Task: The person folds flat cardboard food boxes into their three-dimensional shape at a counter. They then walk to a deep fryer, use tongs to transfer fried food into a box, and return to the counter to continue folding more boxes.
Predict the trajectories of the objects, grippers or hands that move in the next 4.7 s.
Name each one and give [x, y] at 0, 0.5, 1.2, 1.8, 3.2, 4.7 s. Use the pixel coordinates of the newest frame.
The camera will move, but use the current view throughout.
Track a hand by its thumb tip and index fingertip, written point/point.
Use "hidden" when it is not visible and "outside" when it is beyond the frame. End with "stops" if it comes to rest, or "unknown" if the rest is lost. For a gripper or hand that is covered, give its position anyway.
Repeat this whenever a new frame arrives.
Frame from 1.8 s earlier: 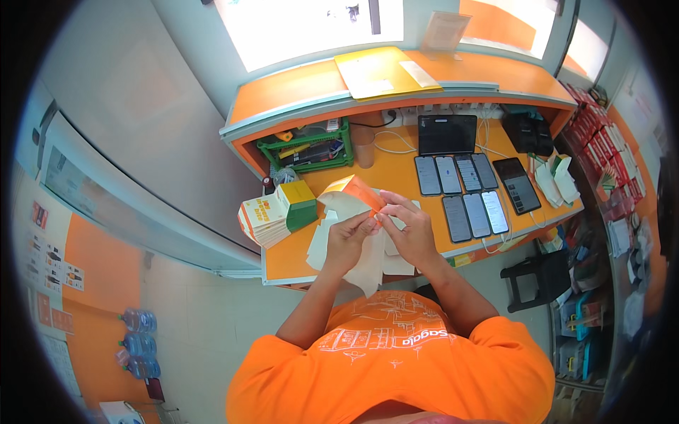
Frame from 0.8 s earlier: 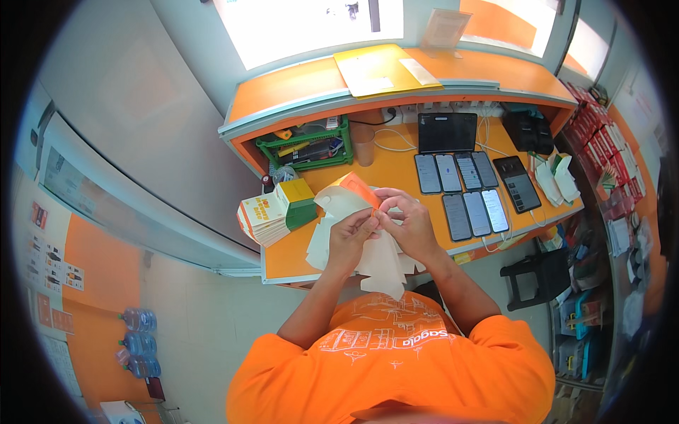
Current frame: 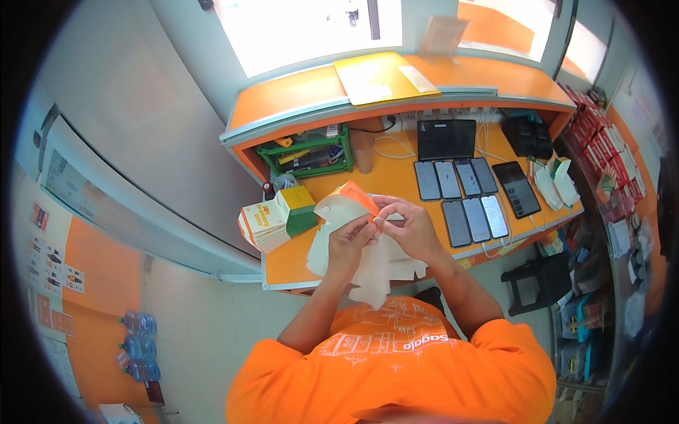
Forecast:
printed cardboard food box: [356, 220] [347, 217] [359, 253] [359, 240] [342, 252] [378, 231]
left hand: [372, 225]/[373, 216] [350, 218]/[356, 213] [334, 223]/[352, 222] [387, 248]/[382, 229] [368, 242]/[366, 224] [393, 250]/[392, 237]
right hand: [379, 221]/[378, 219] [389, 233]/[375, 206] [383, 237]/[388, 205] [387, 225]/[394, 204] [383, 225]/[379, 219] [389, 221]/[386, 209]

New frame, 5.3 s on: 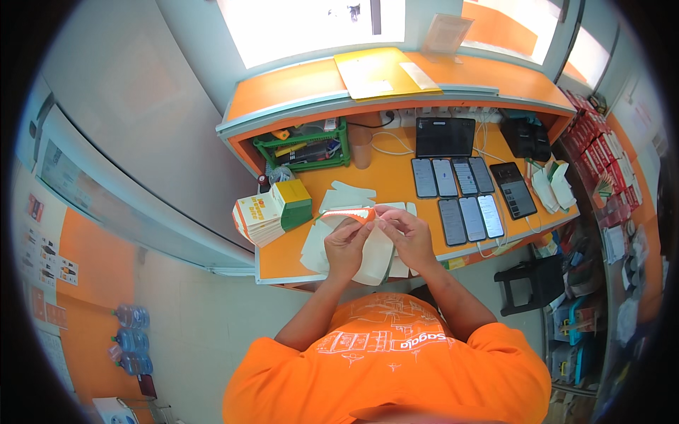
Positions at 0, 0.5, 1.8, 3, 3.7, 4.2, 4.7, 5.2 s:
printed cardboard food box: [363, 235] [361, 240] [384, 266] [371, 231] [369, 234] [366, 256] [374, 237] [392, 250]
left hand: [370, 226]/[369, 220] [374, 230]/[375, 219] [383, 261]/[379, 253] [355, 232]/[358, 229] [359, 236]/[362, 232] [357, 245]/[358, 244] [356, 211]/[356, 211] [369, 205]/[373, 215]
right hand: [382, 225]/[380, 219] [383, 224]/[379, 220] [366, 234]/[362, 230] [374, 235]/[377, 229] [372, 239]/[374, 233] [364, 250]/[362, 250] [370, 226]/[366, 219] [404, 191]/[396, 208]

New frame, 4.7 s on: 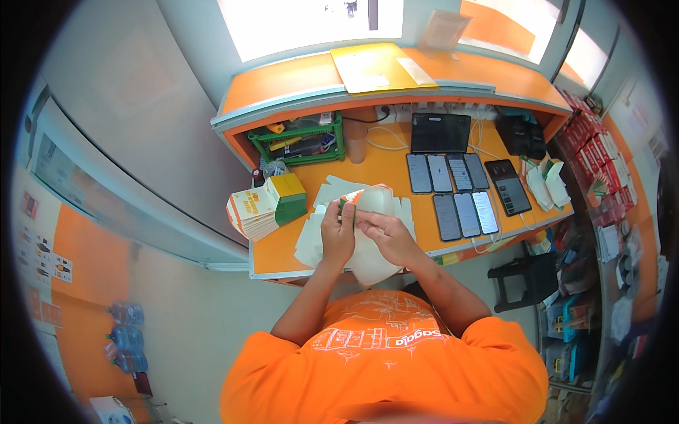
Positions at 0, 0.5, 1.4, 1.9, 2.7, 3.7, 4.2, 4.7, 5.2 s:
printed cardboard food box: [369, 231] [387, 243] [389, 243] [362, 217] [291, 188] [267, 212] [273, 211] stops
left hand: [351, 204]/[351, 204] [364, 198]/[368, 209] [373, 201]/[380, 217] [313, 197]/[333, 186] [262, 172]/[261, 172] [251, 207]/[243, 204] [270, 208]/[262, 200] [269, 208]/[263, 202] [272, 208]/[266, 204]
right hand: [365, 220]/[361, 213] [399, 185]/[391, 202] [408, 185]/[409, 205] [401, 219]/[371, 223] [318, 202]/[306, 162] [277, 216]/[266, 186] [273, 208]/[270, 185] [271, 198]/[280, 184] [271, 204]/[283, 184]

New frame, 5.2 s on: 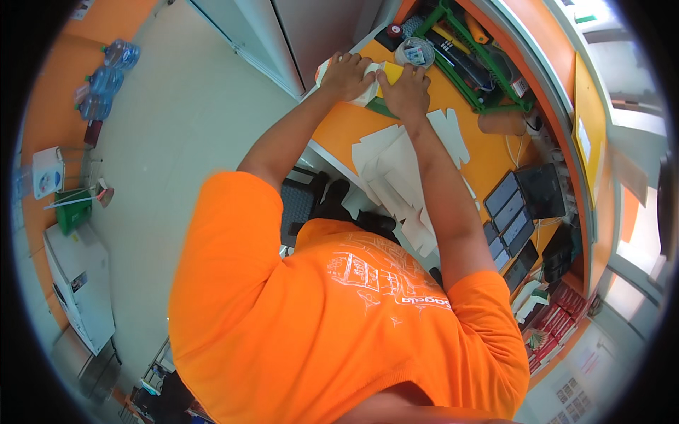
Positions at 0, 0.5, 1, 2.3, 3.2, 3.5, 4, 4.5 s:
left hand: [371, 71]/[367, 59] [375, 81]/[371, 65] [369, 60]/[364, 37] [241, 340]/[247, 338] [156, 340]/[159, 339] [128, 341]/[129, 338] [118, 351]/[118, 349] [119, 358]/[121, 356]
right hand: [379, 71]/[408, 65] [385, 81]/[411, 70] [383, 81]/[402, 61] [234, 262]/[239, 254] [121, 314]/[123, 313] [121, 329]/[123, 329] [110, 347]/[112, 346] [112, 363]/[113, 361]

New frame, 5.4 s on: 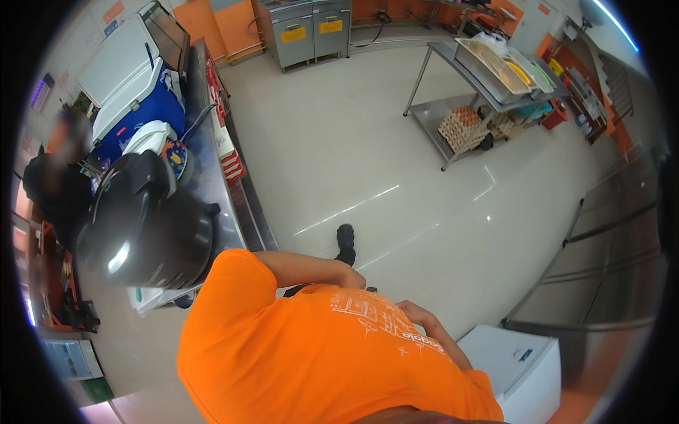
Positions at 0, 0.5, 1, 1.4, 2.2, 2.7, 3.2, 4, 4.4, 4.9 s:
left hand: [357, 303]/[354, 297] [377, 169]/[375, 176] [353, 77]/[350, 85] [338, 54]/[335, 61] [294, 24]/[295, 28] [275, 4]/[275, 5] [281, 4]/[282, 6] stops
right hand: [388, 314]/[384, 315] [401, 154]/[399, 164] [384, 96]/[386, 105] [384, 77]/[387, 87] [349, 32]/[350, 37] outside/[294, 3] stops

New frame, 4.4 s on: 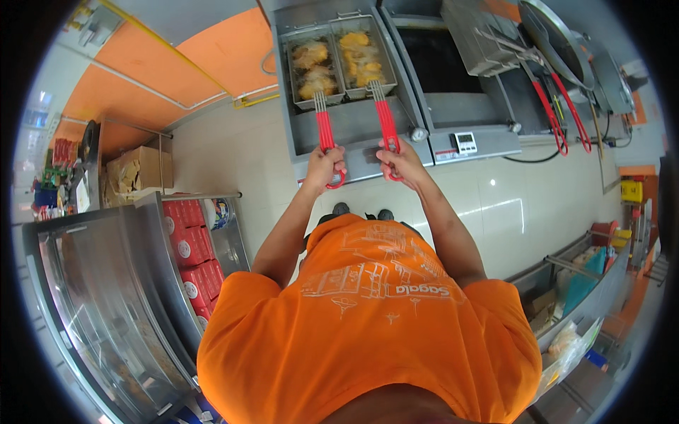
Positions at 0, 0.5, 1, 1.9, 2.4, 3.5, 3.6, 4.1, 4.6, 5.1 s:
red-handled fryer basket: [363, 58] [361, 63] [359, 63] [356, 55] [358, 62] [358, 62] [361, 61] [357, 63] [348, 61] [348, 61]
left hand: [343, 148]/[337, 148] [336, 149]/[331, 149] [337, 159]/[332, 160] [323, 159]/[323, 162] [273, 243]/[271, 247] [288, 234]/[290, 237] [286, 228]/[288, 232] [291, 243]/[293, 245] [366, 325]/[362, 329] [378, 341]/[376, 343]
right hand: [377, 151]/[380, 141] [368, 149]/[371, 142] [375, 147]/[376, 146] [368, 164]/[371, 150] [371, 162]/[375, 148] [378, 153]/[385, 148] [382, 158]/[392, 152] [380, 160]/[390, 144] [430, 222]/[433, 220] [417, 259]/[421, 259]

